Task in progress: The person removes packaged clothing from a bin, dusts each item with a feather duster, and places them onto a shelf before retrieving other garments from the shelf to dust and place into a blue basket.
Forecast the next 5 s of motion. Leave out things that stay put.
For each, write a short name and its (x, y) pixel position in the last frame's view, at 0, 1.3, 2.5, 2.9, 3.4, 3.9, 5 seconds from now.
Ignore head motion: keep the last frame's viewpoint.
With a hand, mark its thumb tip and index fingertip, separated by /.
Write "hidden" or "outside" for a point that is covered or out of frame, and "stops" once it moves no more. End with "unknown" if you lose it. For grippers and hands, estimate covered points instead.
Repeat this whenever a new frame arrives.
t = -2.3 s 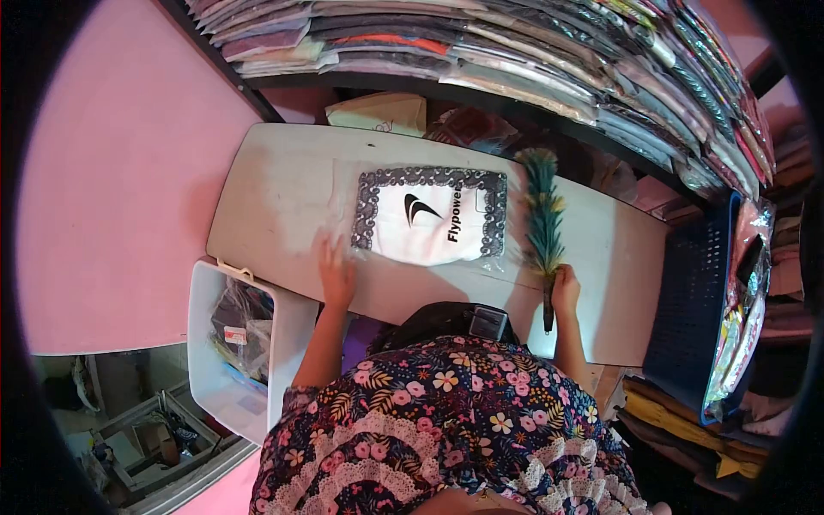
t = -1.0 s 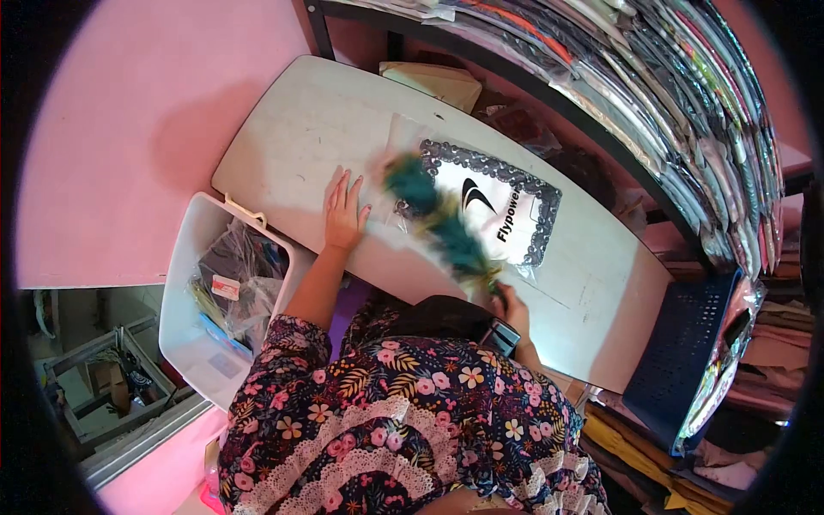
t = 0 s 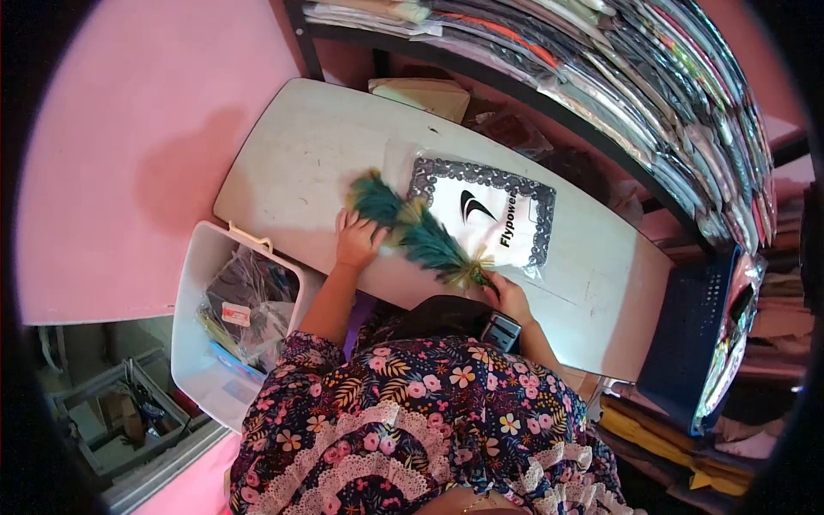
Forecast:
green and yellow feather duster: (422, 237) (472, 244) (465, 206) (520, 222) (535, 223) (546, 216) (617, 250)
bagged white Flypower garment with patterned border: (479, 215) (479, 215) (479, 215) (479, 215) (479, 215) (479, 215) (541, 165)
left hand: (381, 239)/(376, 219) (387, 217)/(388, 198) (386, 224)/(387, 203) (386, 221)/(388, 200) (389, 218)/(392, 197) (389, 219)/(393, 199) (469, 152)/(466, 134)
right hand: (486, 286)/(487, 269) (524, 316)/(526, 302) (512, 269)/(515, 254) (548, 295)/(553, 280) (542, 298)/(551, 285) (555, 289)/(563, 279) (610, 222)/(616, 209)

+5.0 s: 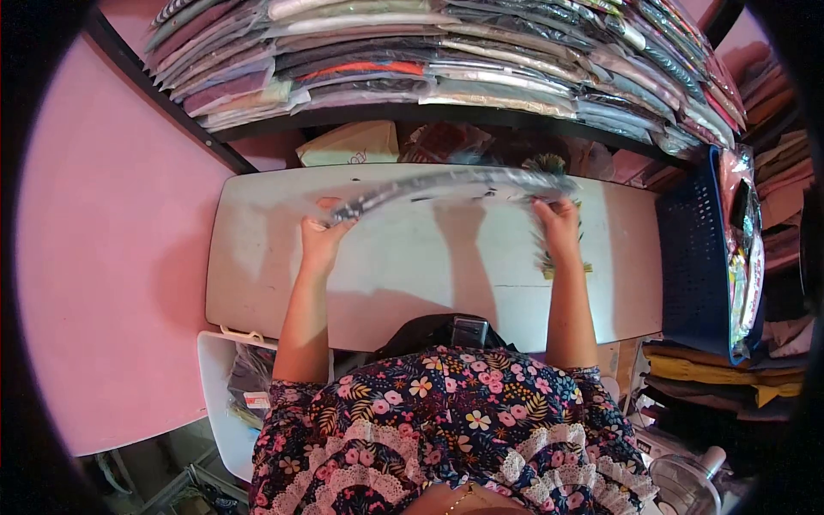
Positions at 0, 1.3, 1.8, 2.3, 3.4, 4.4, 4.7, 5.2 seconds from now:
green and yellow feather duster: (551, 232) (390, 298) (400, 256) (415, 228) (471, 251) (508, 221) (442, 240) (418, 233)
bagged white Flypower garment with patterned border: (444, 185) (444, 228) stops
left hand: (354, 217)/(346, 202) (363, 292)/(348, 268) (379, 298)/(369, 266) (378, 292)/(370, 265) unknown
right hand: (532, 208)/(533, 192) (460, 324)/(450, 307) (471, 298)/(465, 280) (462, 283)/(458, 266) (518, 314)/(518, 296) (520, 292)/(524, 274) (499, 301)/(498, 282) (474, 293)/(472, 274)

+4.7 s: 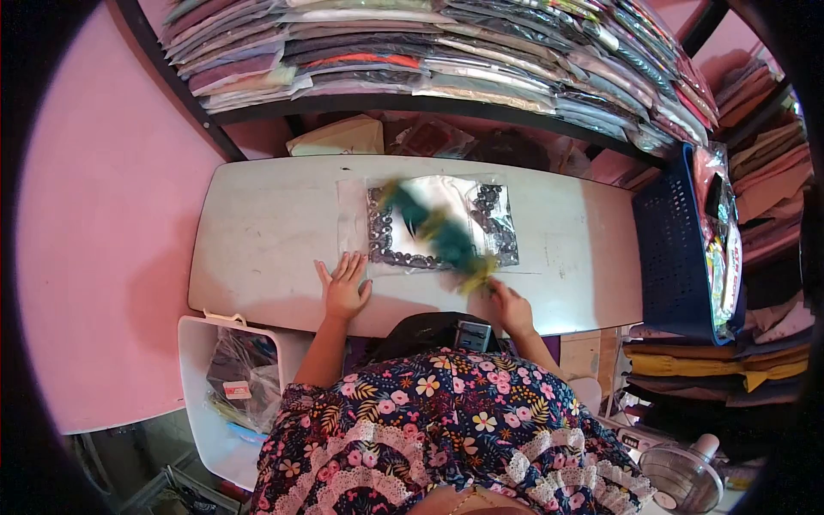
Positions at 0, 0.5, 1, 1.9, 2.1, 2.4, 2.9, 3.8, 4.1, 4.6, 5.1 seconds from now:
green and yellow feather duster: (440, 236) (419, 227) (418, 212) (559, 221) (567, 219) stops
bagged white Flypower garment with patterned border: (439, 223) (439, 223) (439, 223) (439, 223) (439, 223) (430, 209) (420, 227) (315, 224) (181, 119) outside outside
right hand: (495, 298)/(495, 279) (471, 290)/(469, 271) (465, 275)/(459, 257) (561, 289)/(572, 273) (561, 277)/(574, 257) (489, 264)/(485, 251) (486, 242)/(489, 228) (307, 172)/(294, 108) unknown

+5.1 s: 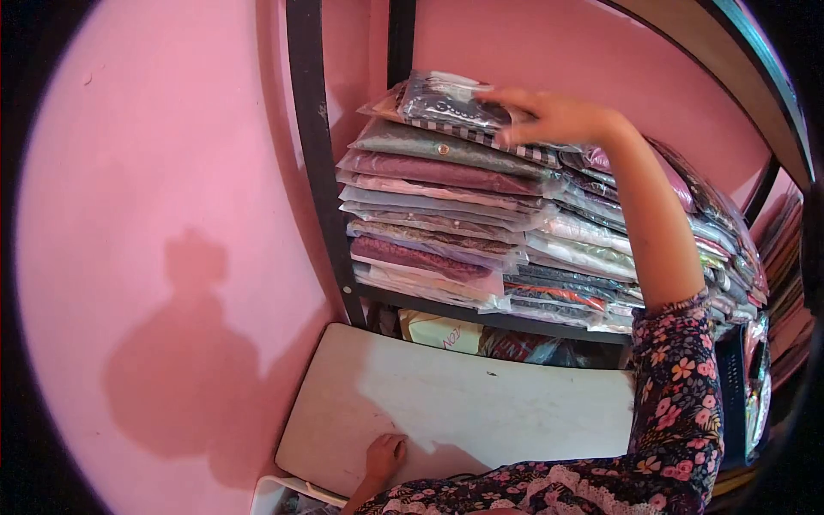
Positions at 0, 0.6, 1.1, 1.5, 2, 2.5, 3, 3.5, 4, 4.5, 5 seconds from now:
green and yellow feather duster: (655, 412) (655, 412) (655, 412) (655, 412) (655, 412) (655, 412) (655, 412) (655, 412) (655, 412) (625, 431) (609, 436)
bagged white shirt with red print: (771, 405) (771, 405) (771, 405) (771, 405) (771, 405) (771, 405) (774, 389) hidden (652, 403) (597, 438) (583, 447)
left hand: (402, 445)/(403, 438) (396, 449)/(397, 442) (396, 448)/(398, 442) (402, 448)/(403, 443) (410, 443)/(412, 438) (465, 453)/(452, 444) (534, 449)/(522, 439) (540, 459)/(526, 448) (510, 479)/(495, 466) (540, 459)/(521, 442) (502, 475)/(497, 469)
right hand: (497, 118)/(483, 101) (477, 152)/(459, 126) (496, 155)/(499, 143) (485, 272)/(456, 242) (612, 427)/(609, 410) (741, 421)/(746, 411) (768, 397)/(776, 385) unknown

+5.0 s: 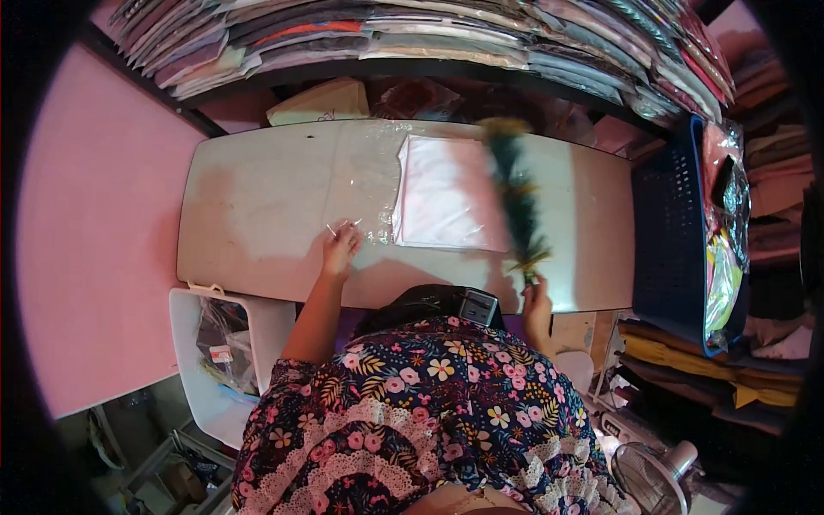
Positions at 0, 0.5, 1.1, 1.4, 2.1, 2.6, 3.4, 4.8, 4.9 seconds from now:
green and yellow feather duster: (516, 203) (409, 233) (410, 220) (435, 171) (481, 203) (498, 201) (435, 205) (539, 198) (538, 199)
bagged white shirt with red print: (448, 193) (474, 196) stops
left hand: (352, 228)/(350, 223) (335, 230)/(316, 216) (381, 249)/(378, 225) (382, 247)/(380, 225) (383, 243)/(384, 219) unknown
right hand: (527, 288)/(535, 272) (476, 282)/(470, 266) (477, 273)/(471, 256) (473, 236)/(470, 220) (525, 272)/(523, 255) (533, 278)/(535, 261) (499, 264)/(496, 245) (545, 271)/(550, 255) (537, 275)/(543, 260)

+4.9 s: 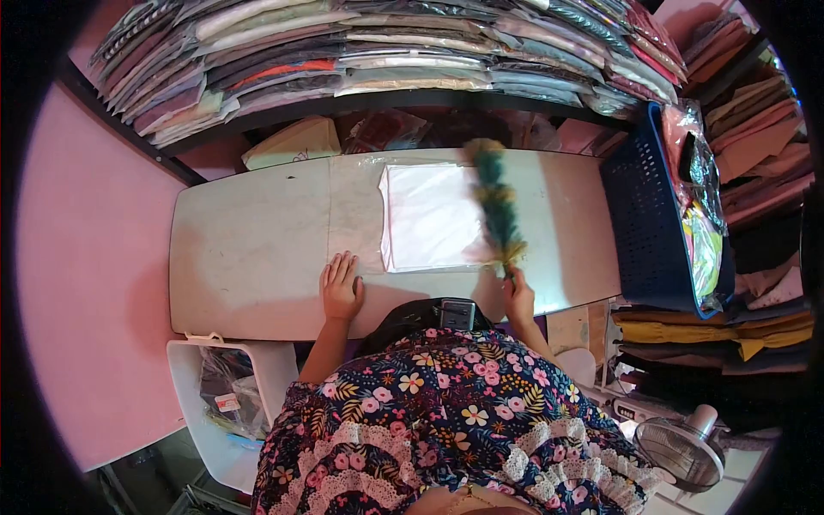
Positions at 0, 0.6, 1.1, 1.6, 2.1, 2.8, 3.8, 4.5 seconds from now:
green and yellow feather duster: (497, 210) (380, 287) (418, 190) (512, 178) (473, 183) (445, 230) (615, 163) (615, 163)
bagged white shirt with red print: (436, 216) (436, 216) (436, 216) (436, 216) (436, 216) (436, 216) (436, 216) (497, 181)
left hand: (358, 279)/(355, 258) (346, 277)/(332, 253) (368, 285)/(368, 267) (373, 288)/(372, 268) (373, 285)/(371, 265) (349, 293)/(348, 274) (374, 181)/(375, 140) (384, 187)/(384, 177)
right hand: (507, 284)/(510, 268) (465, 305)/(452, 291) (470, 254)/(466, 236) (505, 253)/(508, 238) (481, 252)/(478, 235) (489, 283)/(478, 267) (529, 203)/(536, 193) (576, 188)/(581, 178)

